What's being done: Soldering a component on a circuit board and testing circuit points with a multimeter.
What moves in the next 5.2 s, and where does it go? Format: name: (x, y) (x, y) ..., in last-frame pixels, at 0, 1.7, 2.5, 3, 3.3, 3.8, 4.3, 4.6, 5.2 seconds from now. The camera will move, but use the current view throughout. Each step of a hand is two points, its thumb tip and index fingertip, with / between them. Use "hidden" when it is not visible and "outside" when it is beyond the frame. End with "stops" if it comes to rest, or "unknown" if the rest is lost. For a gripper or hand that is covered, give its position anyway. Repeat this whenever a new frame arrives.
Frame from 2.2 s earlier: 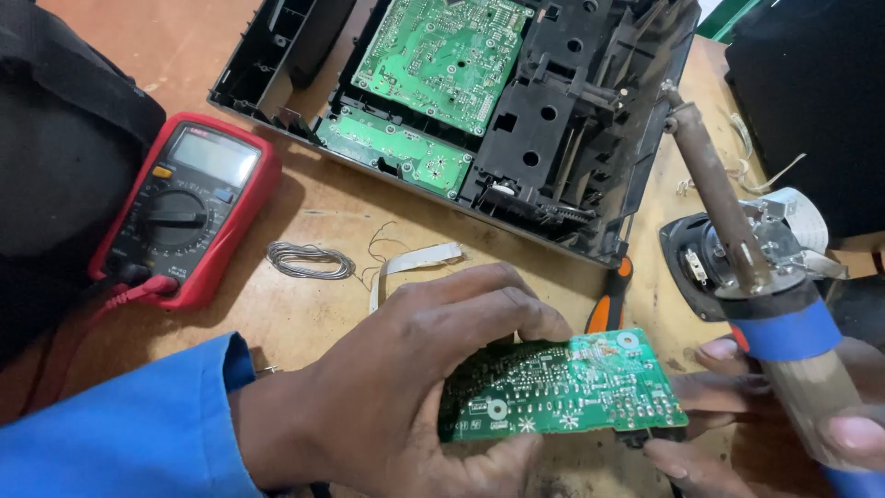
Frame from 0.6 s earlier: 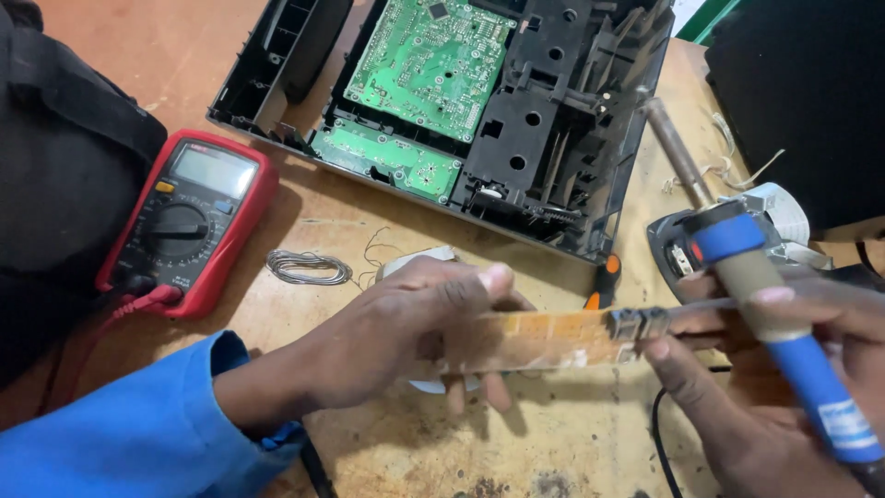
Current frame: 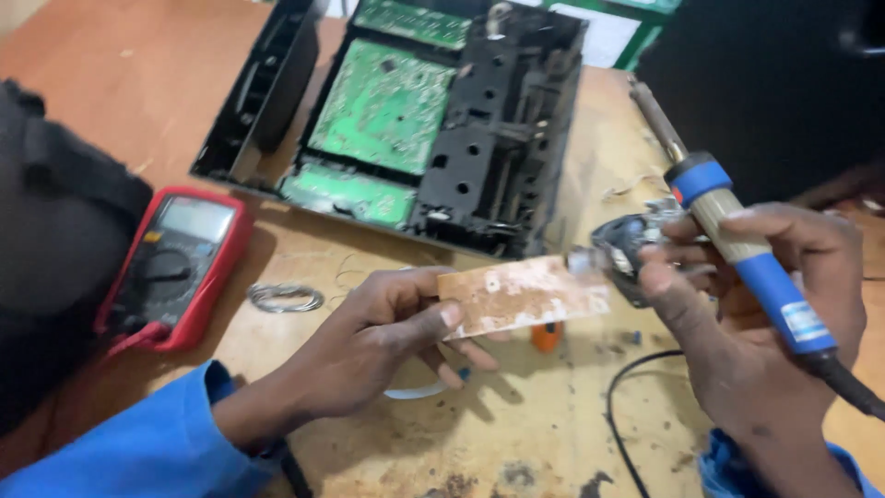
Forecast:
small green and tan circuit board: (523, 296) hidden (826, 319) stops
blue soldering iron: (729, 228) outside (638, 298) (570, 301) (637, 287) (639, 285) (641, 283) (642, 290) (629, 273)
small black connector component: (586, 263) hidden (861, 290) stops
left hand: (472, 311)/(496, 317) (743, 416)/(741, 380) (468, 337)/(482, 319) (438, 319)/(452, 313) (435, 315)/(442, 310) (454, 277)/(452, 272) (439, 269)/(441, 202) (440, 281)/(448, 217) (437, 311)/(445, 223)
right hand: (658, 267)/(742, 221) outside (607, 335)/(617, 306) (539, 342)/(545, 309) (589, 321)/(617, 287) (592, 313)/(622, 278) (593, 326)/(618, 276) (592, 326)/(630, 281) (594, 292)/(625, 261)

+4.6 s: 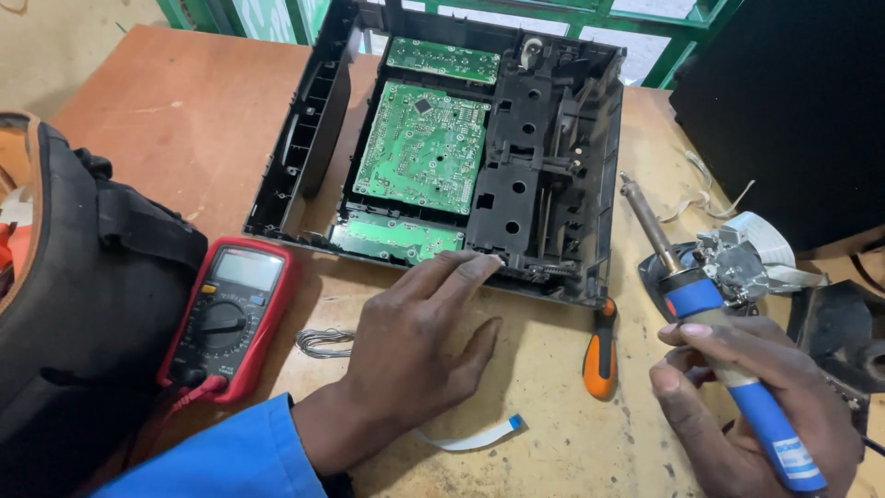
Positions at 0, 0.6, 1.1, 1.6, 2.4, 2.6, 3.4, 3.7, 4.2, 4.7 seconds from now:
blue soldering iron: (709, 332) (699, 318) (749, 291) (862, 457) outside (872, 389) (815, 368) (815, 368) hidden hidden
black plastic chassis with green boards: (445, 152) (438, 153) (441, 147) (448, 149) (448, 149) (448, 149) (448, 149) (448, 149) (455, 154) (442, 123)
black test probe: hidden hidden hidden hidden hidden hidden (334, 482) (334, 482) (334, 482) (259, 407)
left hand: (492, 322)/(498, 259) (495, 357)/(497, 267) (465, 291)/(462, 258) (491, 325)/(484, 311) (492, 341)/(484, 333) (497, 336)/(484, 334) (483, 317)/(483, 308) (444, 251)/(440, 235) (316, 257)/(307, 256) (221, 382)/(226, 388)
right hand: (656, 367)/(694, 321) (660, 336)/(691, 303) (756, 307)/(757, 265) (880, 470)/outside outside/(883, 391) (865, 381)/(871, 371) (762, 373)/(704, 344) (588, 364)/(554, 334) (488, 305)/(515, 278) (487, 246)/(520, 255)

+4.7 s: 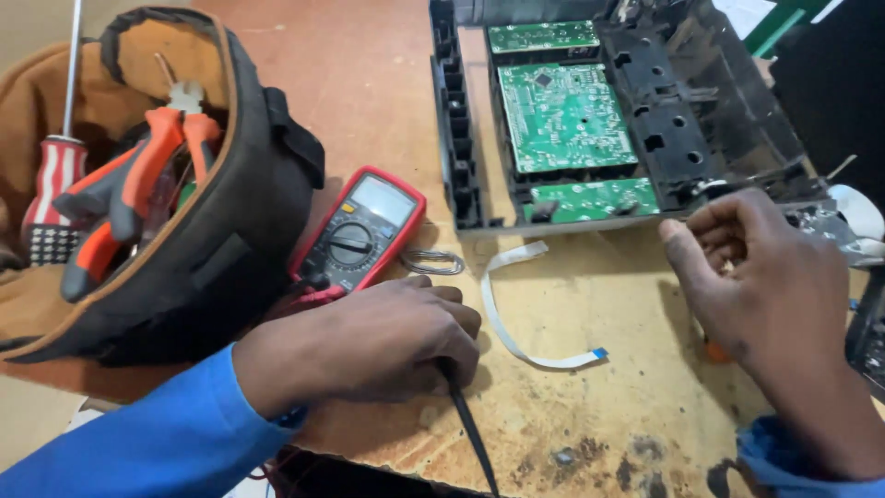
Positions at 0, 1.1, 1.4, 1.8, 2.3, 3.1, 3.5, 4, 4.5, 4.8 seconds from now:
black plastic chassis with green boards: (608, 113) (625, 142) (625, 142) (625, 142) (625, 142) (625, 142) (625, 142) (625, 142) (625, 142) (616, 140)
red multimeter: (357, 238) (373, 132) (291, 96) (282, 101) (331, 137) (381, 146) (383, 149) (378, 150) (389, 159) (389, 159)
black test probe: (462, 408) (468, 237) (418, 227) (419, 132) (423, 188) (465, 170) (453, 191) (475, 191) (535, 262) (505, 277)
red test probe: hidden (285, 262) (285, 262) (285, 262) (285, 262) hidden hidden hidden hidden (344, 168)
left hand: (445, 387)/(453, 392) (356, 85)/(360, 39) (242, 36)/(282, 69) (229, 37)/(285, 64) (290, 74)/(354, 82) (397, 160)/(347, 71) (352, 128)/(345, 67) (355, 209)/(336, 129) (302, 259)/(324, 235) (344, 183)/(376, 203)
right hand: (666, 231)/(697, 236) (410, 251)/(442, 197) (404, 211)/(396, 203) (350, 117)/(381, 117) (334, 221)/(373, 153) (412, 136)/(435, 132) (397, 164)/(418, 149) (421, 192)/(441, 170) (471, 274)/(504, 235) (449, 238)/(474, 245)

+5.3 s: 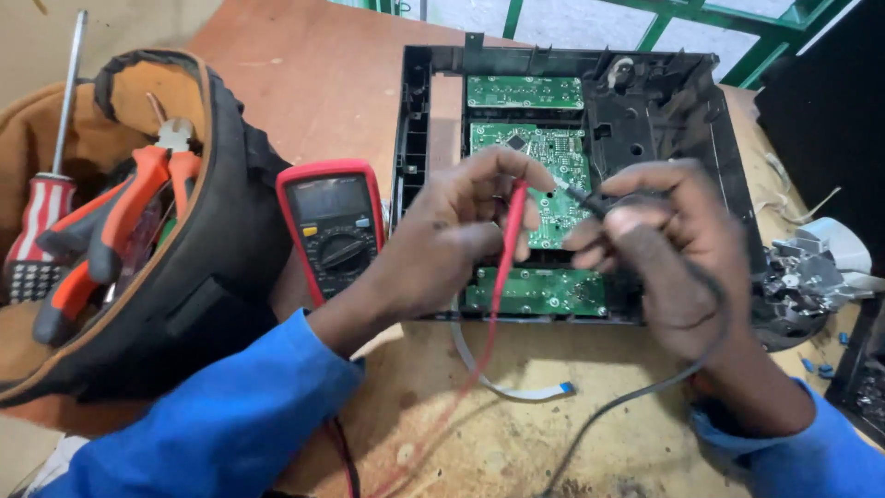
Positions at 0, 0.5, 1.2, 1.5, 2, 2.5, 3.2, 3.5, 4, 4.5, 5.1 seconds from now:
black test probe: (622, 221) (599, 222) (624, 242) (620, 250) (620, 255) stops
red test probe: (513, 228) (483, 245) (493, 248) (499, 254) (504, 256) (504, 257) stops
left hand: (519, 227)/(547, 194) (524, 235)/(519, 225) (525, 248)/(520, 235) (525, 257)/(525, 251) (528, 260)/(535, 243) (524, 261)/(536, 250) (528, 260)/(539, 254) (528, 261)/(538, 255) (533, 266)/(543, 249) stops
right hand: (614, 216)/(607, 189) (583, 218)/(576, 206) (581, 227)/(596, 230) (576, 244)/(586, 237) (578, 246)/(588, 247) (578, 249)/(586, 251) stops

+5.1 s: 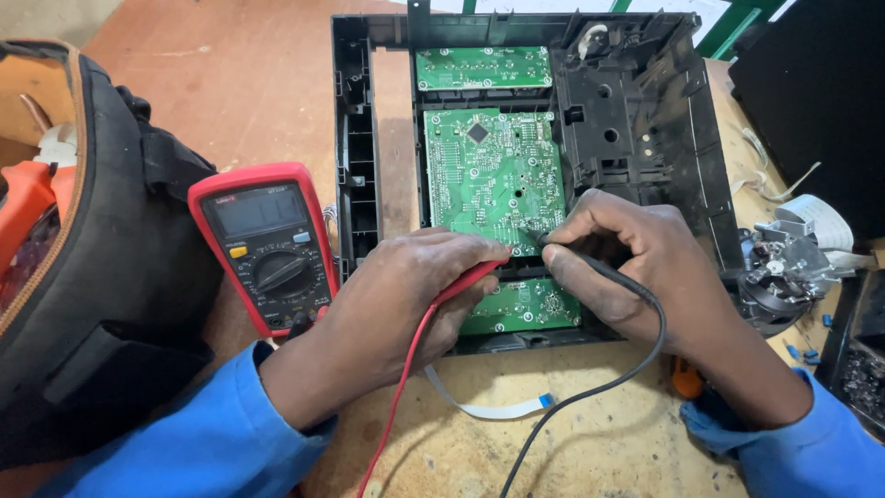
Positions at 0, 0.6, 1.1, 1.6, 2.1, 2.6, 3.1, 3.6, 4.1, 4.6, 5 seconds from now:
left hand: (498, 282)/(511, 258) (496, 281)/(510, 257) (494, 277)/(499, 258) (495, 281)/(500, 265) (496, 281)/(503, 265) (493, 282)/(502, 264) (493, 280)/(498, 271) (496, 282)/(502, 270) (494, 281)/(497, 270) (488, 279)/(485, 278) (483, 280)/(483, 281)
right hand: (550, 248)/(555, 257) (549, 251)/(553, 258) (550, 253)/(547, 233) (545, 253)/(540, 234) (546, 252)/(543, 239) (542, 260)/(535, 250) (547, 252)/(544, 240) stops

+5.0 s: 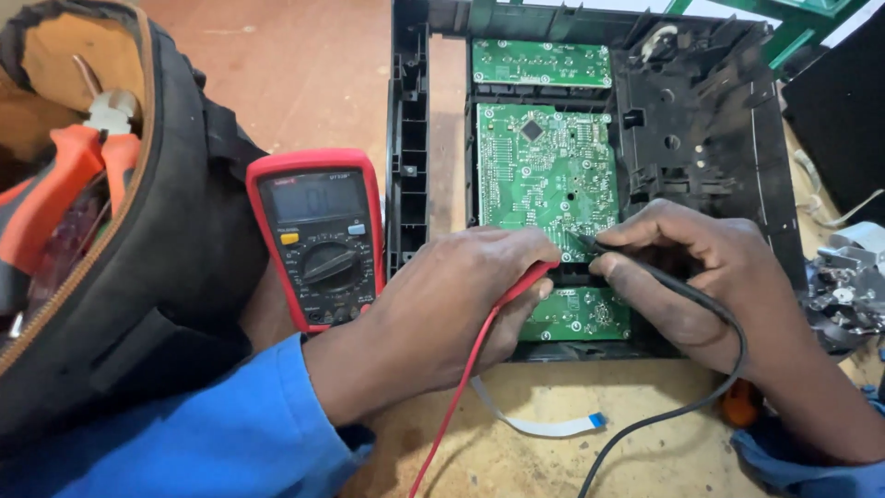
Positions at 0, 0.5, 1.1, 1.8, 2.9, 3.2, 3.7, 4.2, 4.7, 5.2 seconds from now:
left hand: (542, 283)/(541, 285) (537, 289)/(528, 295) (546, 286)/(549, 282) (557, 286)/(559, 275) (558, 288)/(562, 276) (561, 289)/(564, 277) (565, 289)/(567, 266) (561, 291)/(573, 266) stops

